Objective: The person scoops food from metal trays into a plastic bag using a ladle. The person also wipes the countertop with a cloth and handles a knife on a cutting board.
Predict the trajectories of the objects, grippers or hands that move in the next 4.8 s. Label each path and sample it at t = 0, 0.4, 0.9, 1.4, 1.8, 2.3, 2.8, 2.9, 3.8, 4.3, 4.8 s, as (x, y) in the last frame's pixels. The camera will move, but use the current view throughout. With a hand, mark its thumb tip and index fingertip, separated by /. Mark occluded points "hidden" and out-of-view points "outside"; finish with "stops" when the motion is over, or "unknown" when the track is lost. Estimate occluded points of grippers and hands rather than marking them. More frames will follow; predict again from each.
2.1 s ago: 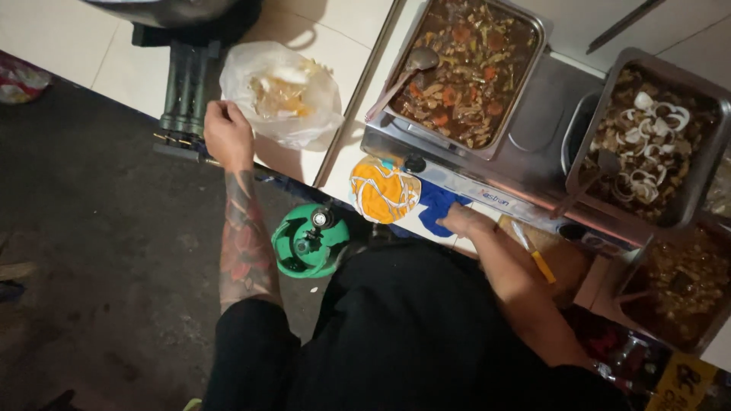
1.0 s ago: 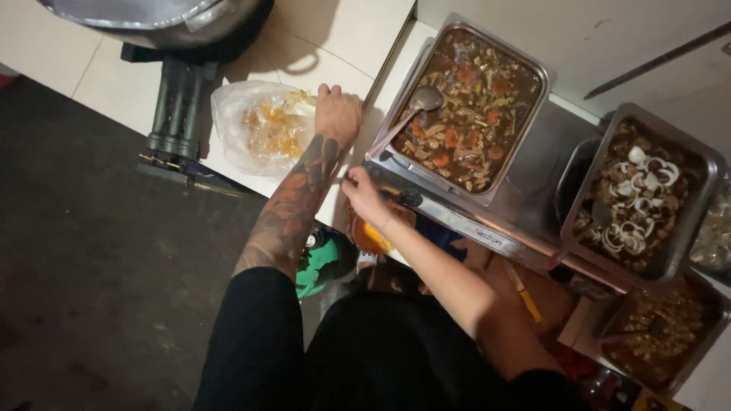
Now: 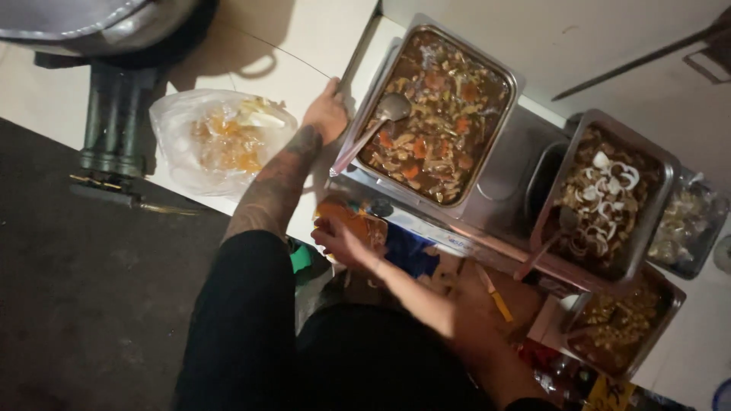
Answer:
clear plastic bag with food scraps: (220, 139) (210, 150) (248, 148) (244, 159) (233, 158) (224, 159) stops
left hand: (341, 123)/(337, 125) (272, 124)/(273, 115) (226, 104)/(225, 95) (194, 104)/(191, 99) (200, 173)/(146, 155) (242, 180)/(243, 165) (375, 258)/(366, 232) (383, 252)/(376, 232) (407, 269)/(402, 244) stops
right hand: (312, 234)/(315, 223) (302, 185)/(307, 186) (285, 142)/(283, 141) (286, 142)/(289, 133) (288, 144)/(293, 137) (318, 230)/(330, 206) (451, 301)/(456, 302) (461, 304)/(470, 299) (469, 327)/(487, 310) (445, 307)/(462, 285) (443, 303)/(455, 281)

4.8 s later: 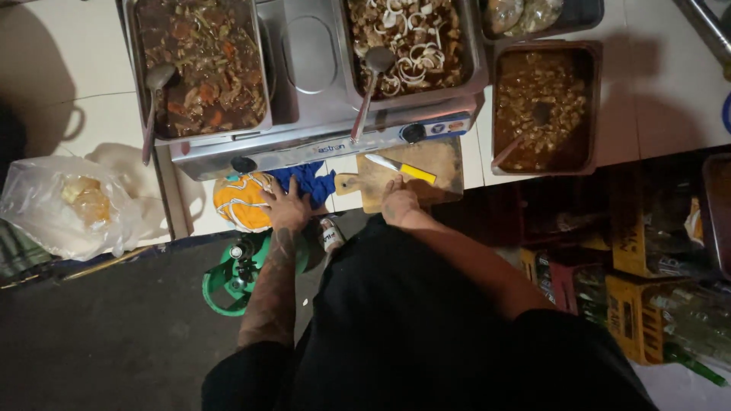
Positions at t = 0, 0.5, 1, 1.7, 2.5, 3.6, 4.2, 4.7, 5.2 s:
right hand: (389, 208)/(391, 183) (387, 209)/(390, 185) (388, 194)/(388, 181) (383, 184)/(388, 173) (381, 186)/(392, 178) (386, 201)/(387, 183) (380, 198)/(387, 195) (386, 192)/(392, 185) (388, 184)/(406, 184)

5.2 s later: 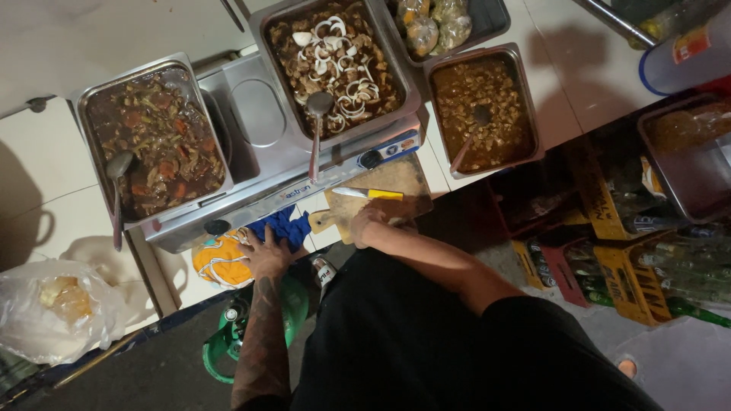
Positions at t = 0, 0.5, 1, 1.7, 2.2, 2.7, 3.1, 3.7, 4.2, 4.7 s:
metal serving spoon: (316, 132) (316, 132) (316, 132) (317, 112) (301, 65) (296, 45) (296, 51) (325, 52) (326, 65) (310, 98)
left hand: (286, 240)/(267, 226) (286, 241)/(267, 227) (268, 229)/(259, 225) (318, 154)/(310, 138) (300, 80)/(291, 73) (286, 77)/(287, 64) (298, 77)/(291, 71) (322, 77)/(325, 53) (317, 87)/(321, 68) (301, 129)/(302, 118)
right hand: (362, 212)/(379, 207) (359, 226)/(370, 223) (370, 239)/(367, 216) (364, 226)/(368, 223) (362, 229)/(366, 229) (359, 227)/(364, 227) (365, 232)/(370, 234) (361, 222)/(365, 219) (368, 230)/(367, 230) (366, 224)/(371, 220)

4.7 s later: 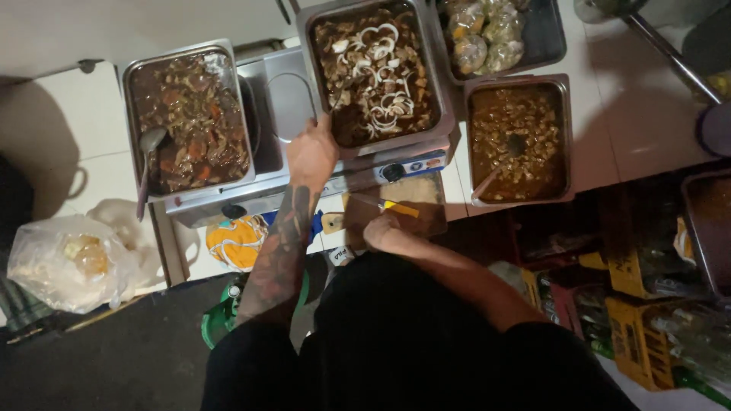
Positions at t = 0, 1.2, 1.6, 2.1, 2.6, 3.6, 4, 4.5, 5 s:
metal serving spoon: (339, 105) (341, 135) stops
left hand: (324, 136)/(327, 125) (287, 264)/(278, 253) (254, 261)/(248, 250) (261, 260)/(252, 246) (260, 261)/(250, 244) (251, 251)/(247, 248) (253, 248)/(247, 245) (248, 247)/(244, 245) (246, 249)/(243, 247)
right hand: (375, 230)/(381, 226) (367, 237)/(380, 231) (361, 242)/(377, 234) (385, 184)/(389, 197) (328, 242)/(361, 231) (325, 239)/(356, 228) (335, 243)/(370, 225) (336, 245)/(370, 226) (325, 251)/(362, 231)

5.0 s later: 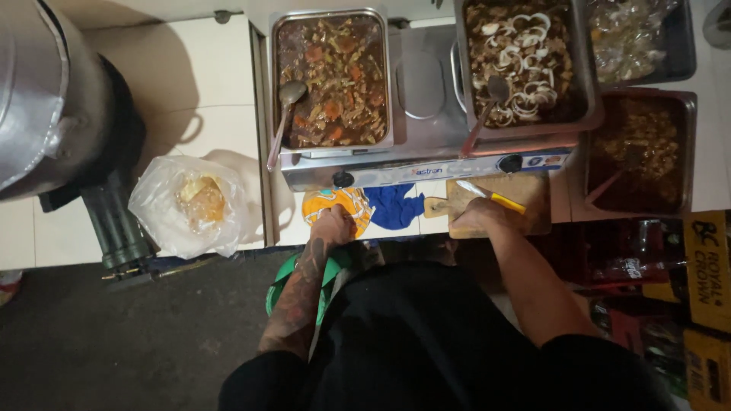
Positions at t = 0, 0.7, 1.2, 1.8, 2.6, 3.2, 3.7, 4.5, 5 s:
metal serving spoon: (284, 120) (284, 120) (284, 120) (286, 118) (280, 69) (309, 64) (292, 121) (278, 163) (282, 161)
left hand: (351, 219)/(345, 217) (354, 220)/(345, 217) (353, 219)/(345, 216) (310, 176)/(299, 165) (263, 99)/(260, 85) (297, 86)/(296, 75) (284, 153)/(280, 146) (268, 191)/(264, 190) (277, 189)/(271, 180)

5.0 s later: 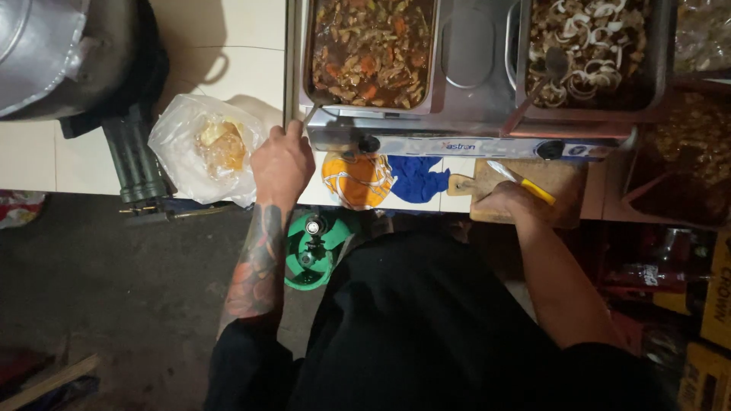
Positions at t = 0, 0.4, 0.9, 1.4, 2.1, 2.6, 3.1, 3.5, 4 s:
left hand: (303, 144)/(298, 133) (305, 148)/(287, 126) (372, 196)/(368, 173) (357, 193)/(348, 177) (362, 194)/(347, 166) stops

